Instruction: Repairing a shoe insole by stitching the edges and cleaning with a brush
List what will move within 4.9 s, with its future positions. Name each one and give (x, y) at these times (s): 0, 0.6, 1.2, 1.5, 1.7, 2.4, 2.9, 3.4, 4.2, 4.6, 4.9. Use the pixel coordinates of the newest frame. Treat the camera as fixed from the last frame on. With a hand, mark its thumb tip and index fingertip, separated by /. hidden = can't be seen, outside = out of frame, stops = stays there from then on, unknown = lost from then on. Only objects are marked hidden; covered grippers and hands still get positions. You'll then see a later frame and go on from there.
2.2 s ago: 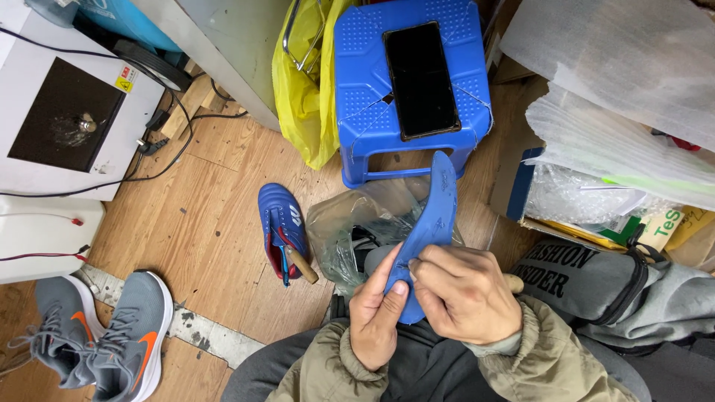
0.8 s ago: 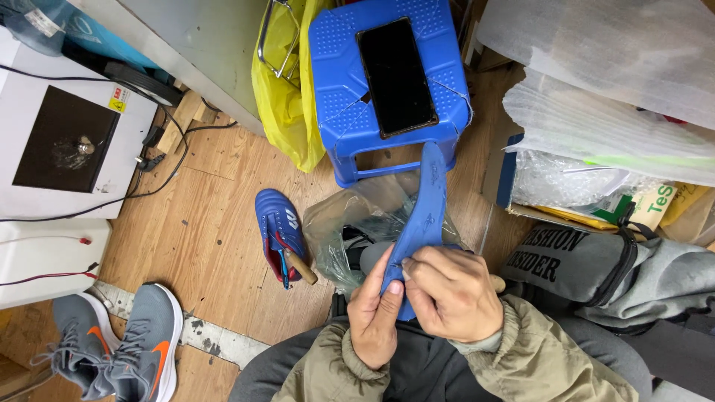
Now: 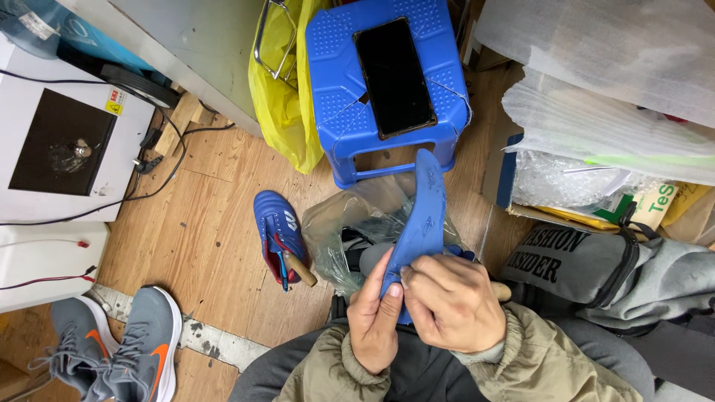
left hand: (396, 287)/(391, 251) (396, 286)/(396, 250) (395, 287)/(394, 250) (395, 285)/(395, 248) (395, 287)/(395, 249) (395, 288)/(394, 251) (395, 288)/(393, 251) (393, 289)/(391, 253) (392, 289)/(392, 255) (380, 276)/(391, 254) (374, 277)/(389, 264)
right hand: (408, 284)/(408, 281) (410, 277)/(411, 281) (410, 276)/(413, 281) (409, 276)/(410, 277) (411, 272)/(410, 272) (409, 275)/(410, 275) (412, 266)/(415, 273) (412, 269)/(415, 276) (417, 265)/(423, 274) (420, 269)/(419, 264) (411, 275)/(408, 269)

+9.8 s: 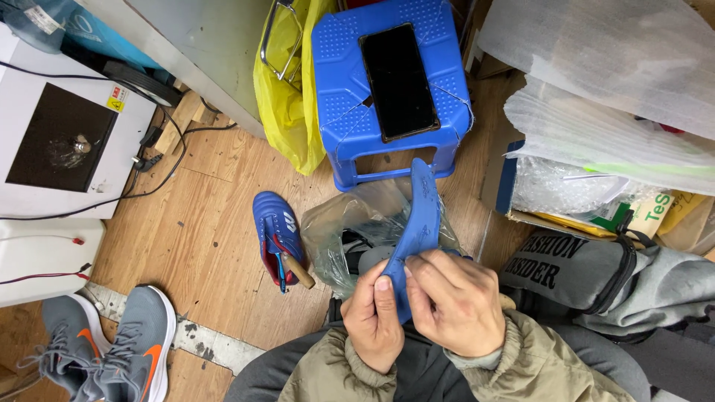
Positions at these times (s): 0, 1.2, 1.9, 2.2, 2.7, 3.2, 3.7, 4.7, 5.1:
blue shoe insole: (419, 238) (419, 237) (417, 238) (418, 239) (410, 260) (391, 250) (372, 246) (378, 256) (375, 252)
awl with pale wooden handle: (459, 285) (458, 282) (453, 287) (451, 290) (476, 264) (494, 246) (448, 262) (416, 296) (407, 298)
left hand: (382, 284)/(385, 262) (380, 281)/(388, 261) (379, 282)/(385, 261) (379, 281)/(387, 259) (377, 282)/(389, 260) (338, 268)/(368, 244) (315, 265)/(345, 239) (371, 297)/(360, 247) (369, 295)/(356, 249)
right hand: (409, 272)/(407, 270) (408, 273)/(405, 270) (405, 276)/(402, 269) (403, 277)/(402, 270) (425, 250)/(426, 249) (513, 185)/(510, 192) (445, 218)/(434, 213) (379, 282)/(367, 263) (372, 288)/(362, 272)

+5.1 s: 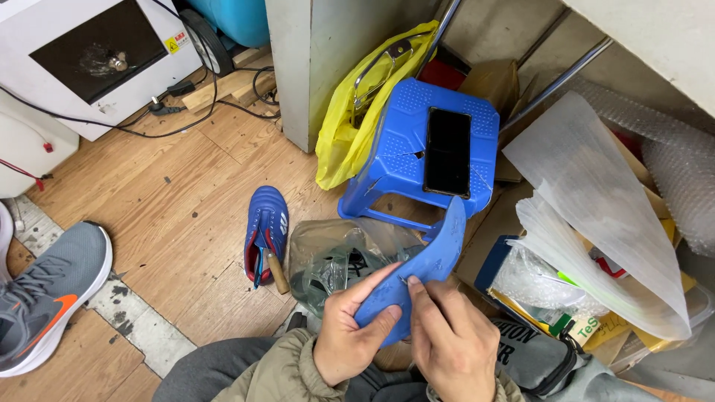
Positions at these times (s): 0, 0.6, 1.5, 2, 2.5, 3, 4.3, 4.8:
left hand: (398, 307)/(398, 264) (398, 302)/(397, 265) (393, 301)/(390, 269) (390, 300)/(383, 267) (390, 300)/(384, 268) (392, 300)/(388, 269) stops
right hand: (416, 299)/(411, 283) (410, 303)/(405, 285) (409, 302)/(403, 283) (414, 303)/(402, 285) (414, 300)/(404, 285) (410, 299)/(403, 286) (406, 297)/(398, 284) (404, 299)/(400, 293)

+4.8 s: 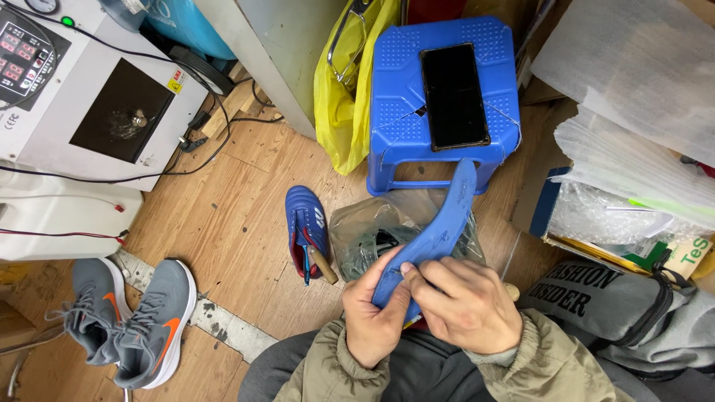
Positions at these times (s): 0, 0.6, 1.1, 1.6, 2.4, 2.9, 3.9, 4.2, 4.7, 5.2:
blue shoe insole: (432, 242) (435, 239) (433, 239) (427, 236) (430, 235) (435, 236) (414, 240) (426, 275) (402, 238) (396, 237)
awl with pale wooden handle: (458, 283) (458, 280) (456, 278) (453, 277) (454, 277) (462, 279) (468, 263) (432, 273) (369, 243) (362, 238)
black smartphone: (455, 96) (455, 96) (455, 96) (455, 96) (455, 96) (455, 96) (455, 96) (455, 96) (449, 85) (575, 113)
left hand: (410, 279)/(406, 249) (409, 276)/(406, 248) (409, 275)/(406, 248) (406, 273)/(397, 244) (406, 273)/(397, 245) (411, 275)/(399, 246) (408, 267)/(390, 228) (407, 272)/(431, 258) (372, 253)/(383, 260) (365, 248)/(377, 253)
right hand: (415, 283)/(411, 276) (414, 280)/(410, 273) (419, 278)/(407, 268) (414, 273)/(408, 266) (420, 273)/(410, 261) (425, 274)/(415, 265) (448, 259)/(441, 244) (434, 236)/(429, 234) (410, 119)/(476, 66) (527, 132)/(621, 84)

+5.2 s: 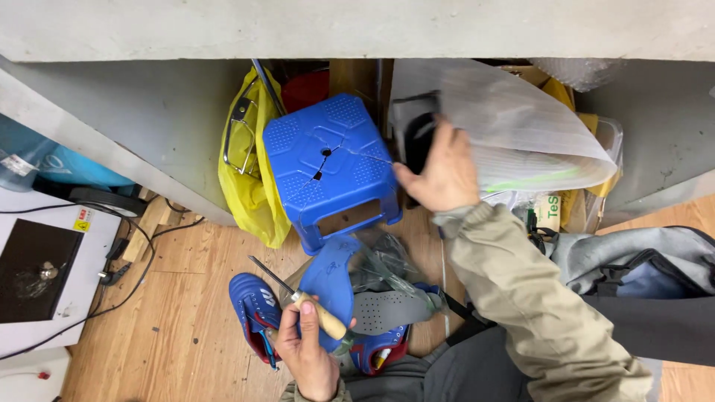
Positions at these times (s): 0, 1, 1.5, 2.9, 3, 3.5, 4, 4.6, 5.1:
blue shoe insole: (328, 286) (336, 288) (369, 261) (366, 275) (373, 272) (382, 265) (377, 265) (380, 263) (375, 268)
awl with pale wooden handle: (299, 298) (308, 299) (384, 280) hidden hidden (412, 275) (414, 292) (421, 297) (422, 285)
black smartphone: (419, 145) (466, 192) stops
white foam wrapping sheet: (508, 128) (515, 132) (463, 90) stops
left hand: (305, 306)/(318, 306) (317, 308)/(325, 309) (387, 297)/(375, 279) (364, 297)/(330, 267) (370, 306)/(335, 267) (374, 306)/(359, 270) (372, 310)/(353, 271) (369, 310)/(357, 276) (368, 309)/(356, 281)
right hand: (395, 168)/(437, 119) (481, 180)/(510, 153) (375, 266)/(371, 271) (479, 154)/(475, 150) (437, 219)/(428, 213) (392, 279)/(382, 263) (389, 303)/(388, 276) (387, 295)/(379, 284) (378, 291)/(376, 284)

